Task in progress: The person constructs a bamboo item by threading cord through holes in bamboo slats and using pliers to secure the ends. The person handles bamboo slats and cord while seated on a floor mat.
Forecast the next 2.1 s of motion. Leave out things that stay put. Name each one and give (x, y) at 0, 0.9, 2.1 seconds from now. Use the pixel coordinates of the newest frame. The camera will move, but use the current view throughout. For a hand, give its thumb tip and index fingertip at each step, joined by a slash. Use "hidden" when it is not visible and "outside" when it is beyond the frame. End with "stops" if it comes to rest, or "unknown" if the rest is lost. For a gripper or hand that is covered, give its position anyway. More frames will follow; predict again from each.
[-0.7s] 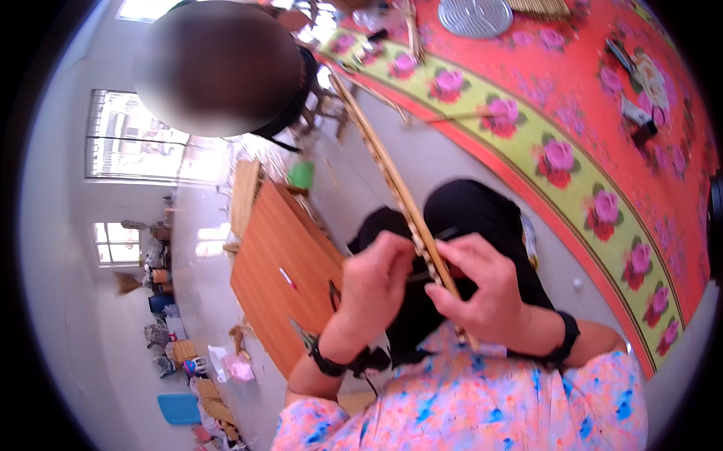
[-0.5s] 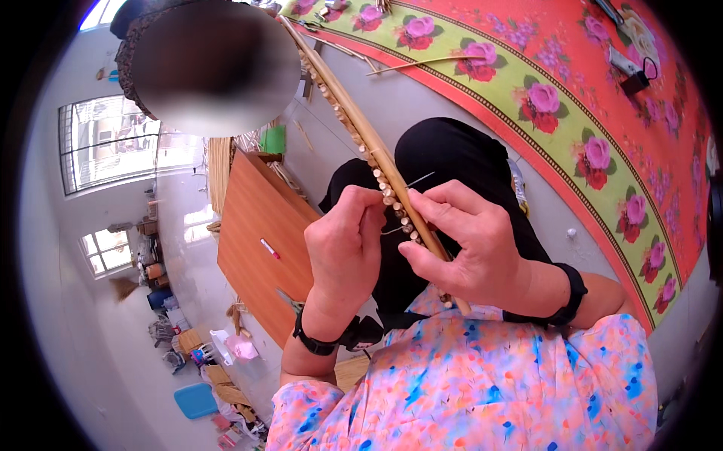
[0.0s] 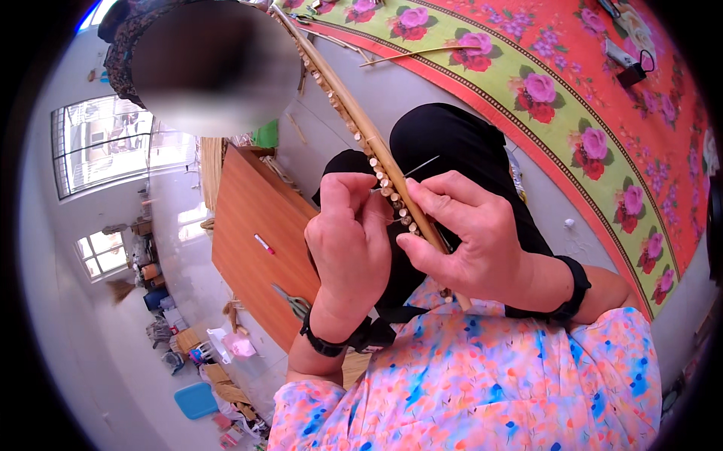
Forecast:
woven bamboo slat panel: (372, 149) (361, 167) (349, 5)
metal needle with white cord: (410, 174) (415, 159) (389, 113)
left hand: (373, 192)/(367, 185) (338, 101)/(370, 55) (336, 42)/(315, 54)
right hand: (410, 239)/(413, 185) (428, 230)/(417, 166) (402, 131)/(390, 118)

